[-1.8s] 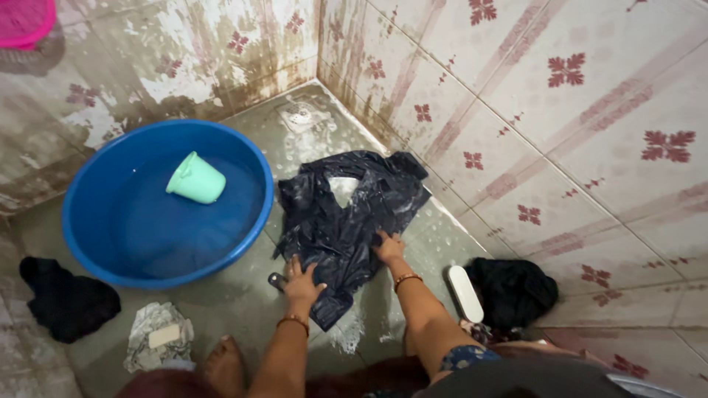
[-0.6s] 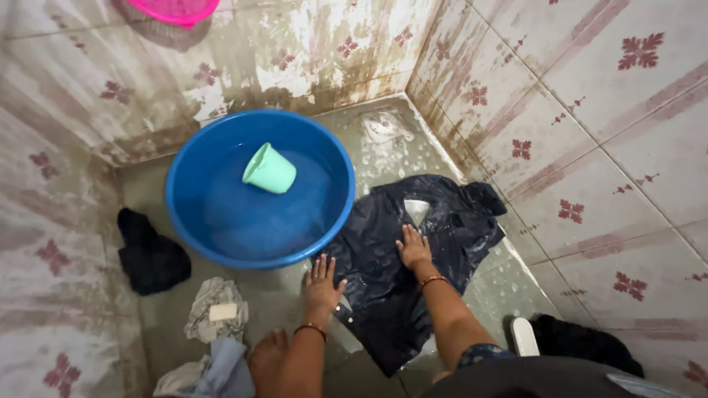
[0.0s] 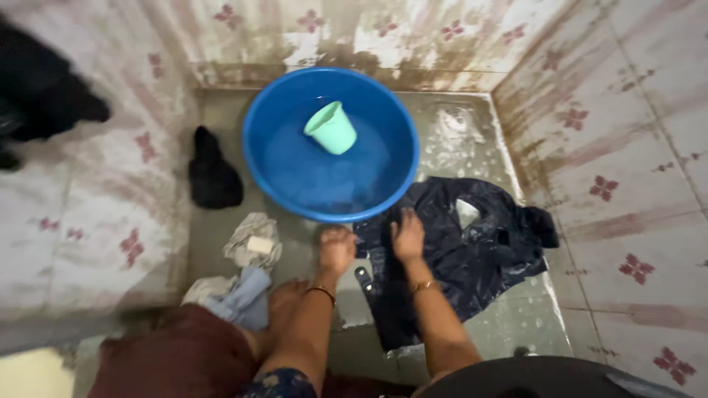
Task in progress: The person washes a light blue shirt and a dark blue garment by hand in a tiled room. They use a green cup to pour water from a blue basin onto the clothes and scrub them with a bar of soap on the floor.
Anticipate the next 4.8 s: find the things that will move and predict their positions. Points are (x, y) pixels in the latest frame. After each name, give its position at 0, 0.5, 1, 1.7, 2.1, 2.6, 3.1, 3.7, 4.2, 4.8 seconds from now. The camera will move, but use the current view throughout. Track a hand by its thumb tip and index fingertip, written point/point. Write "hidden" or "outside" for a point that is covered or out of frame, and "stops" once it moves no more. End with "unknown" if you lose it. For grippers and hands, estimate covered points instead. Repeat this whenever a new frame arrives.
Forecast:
green plastic cup: (331, 128) (331, 128) (328, 131) (360, 170) (423, 165) (404, 133) stops
cream bar of soap: (260, 244) (339, 254) (426, 265) (433, 279) hidden hidden hidden (439, 247) (439, 247) (451, 297)
left hand: (347, 240)/(344, 232) (293, 258)/(284, 246) (342, 144)/(339, 143) (351, 155)/(359, 144) (424, 184)/(440, 171) (436, 228)/(439, 212) (387, 265)/(388, 248) (365, 285)/(365, 274) (365, 283)/(365, 274) (373, 281)/(373, 274)
right hand: (390, 225)/(402, 210) (364, 277)/(365, 270) (420, 261)/(422, 255) (426, 273)/(429, 267) (419, 249)/(418, 235) (415, 242)/(423, 227) (426, 230)/(448, 220) (383, 246)/(388, 233) (397, 225)/(406, 207) (449, 288)/(455, 285)

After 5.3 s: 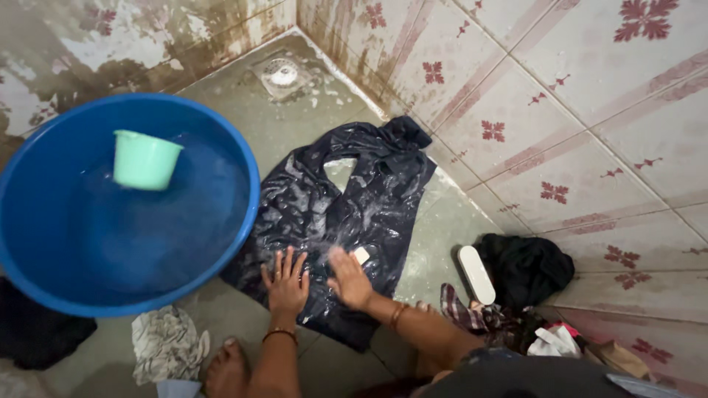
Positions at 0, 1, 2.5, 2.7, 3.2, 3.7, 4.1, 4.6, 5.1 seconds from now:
dark blue garment: (334, 227) (334, 227) (334, 227) (334, 227) (334, 227) (334, 227) (334, 227) (334, 227) (341, 245)
white scrub brush: (477, 274) (477, 274) (469, 270) (385, 267) (354, 316) (378, 270) (373, 240) (389, 192) (396, 271)
left hand: (306, 274)/(303, 254) (306, 272)/(305, 254) (329, 309)/(302, 266) (327, 283)/(312, 267) (327, 295)/(318, 275) (325, 291)/(318, 270) (328, 292)/(319, 271) (332, 290)/(323, 267) (393, 351)/(398, 320)
right hand: (339, 264)/(340, 241) (338, 285)/(340, 262) (456, 280)/(470, 255) (388, 291)/(385, 268) (365, 296)/(370, 286) (375, 282)/(381, 268) (373, 252)/(375, 241) (375, 211)/(380, 197) (396, 284)/(392, 271)

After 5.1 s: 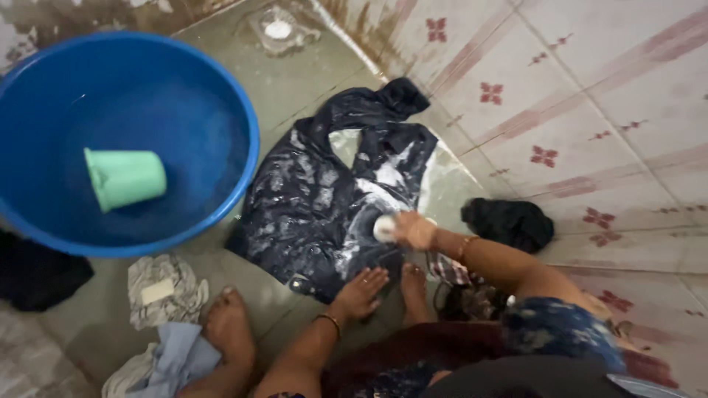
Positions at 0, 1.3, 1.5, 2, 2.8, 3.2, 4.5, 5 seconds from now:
dark blue garment: (334, 201) (336, 204) (332, 206) (331, 207) (341, 199) (335, 197) (306, 224) (310, 224)
white scrub brush: (386, 229) (320, 209) (307, 143) (283, 132) (351, 259) (318, 122) (329, 227) (313, 257)
left hand: (380, 302)/(385, 274) (378, 311)/(388, 282) (375, 309)/(385, 281) (374, 310)/(386, 283) (374, 307)/(388, 280) (358, 250)/(349, 225) (269, 244)/(263, 231) (272, 244)/(266, 233)
right hand: (386, 241)/(382, 229) (314, 212)/(323, 195) (301, 163)/(301, 150) (276, 157)/(283, 147) (337, 248)/(339, 245) (318, 130)/(319, 114) (341, 234)/(329, 222) (321, 244)/(320, 226)

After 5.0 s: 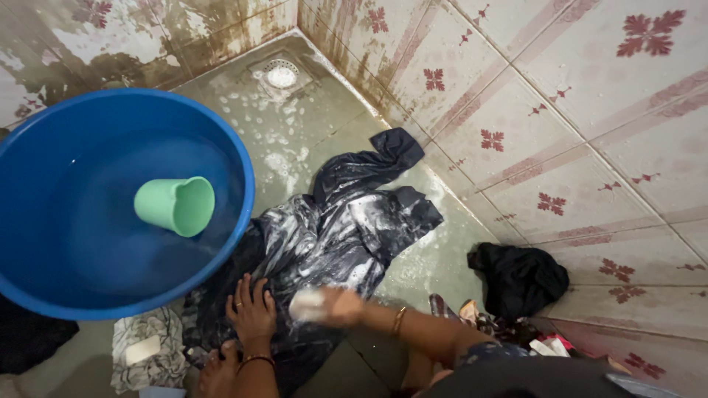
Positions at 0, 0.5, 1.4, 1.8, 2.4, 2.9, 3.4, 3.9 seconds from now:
white scrub brush: (309, 305) (297, 296) (331, 168) (353, 213) (354, 169) (332, 155) (352, 173) (435, 229)
left hand: (267, 292)/(261, 279) (268, 291)/(263, 280) (282, 260)/(277, 252) (262, 275)/(234, 261) (238, 289)/(218, 276) (240, 290)/(220, 274) (242, 288)/(223, 274) (348, 265)/(328, 244)
right hand: (317, 291)/(317, 271) (310, 285)/(301, 272) (325, 188)/(329, 165) (346, 225)/(351, 202) (344, 189)/(342, 176) (319, 176)/(317, 164) (347, 197)/(347, 182) (416, 238)/(430, 220)

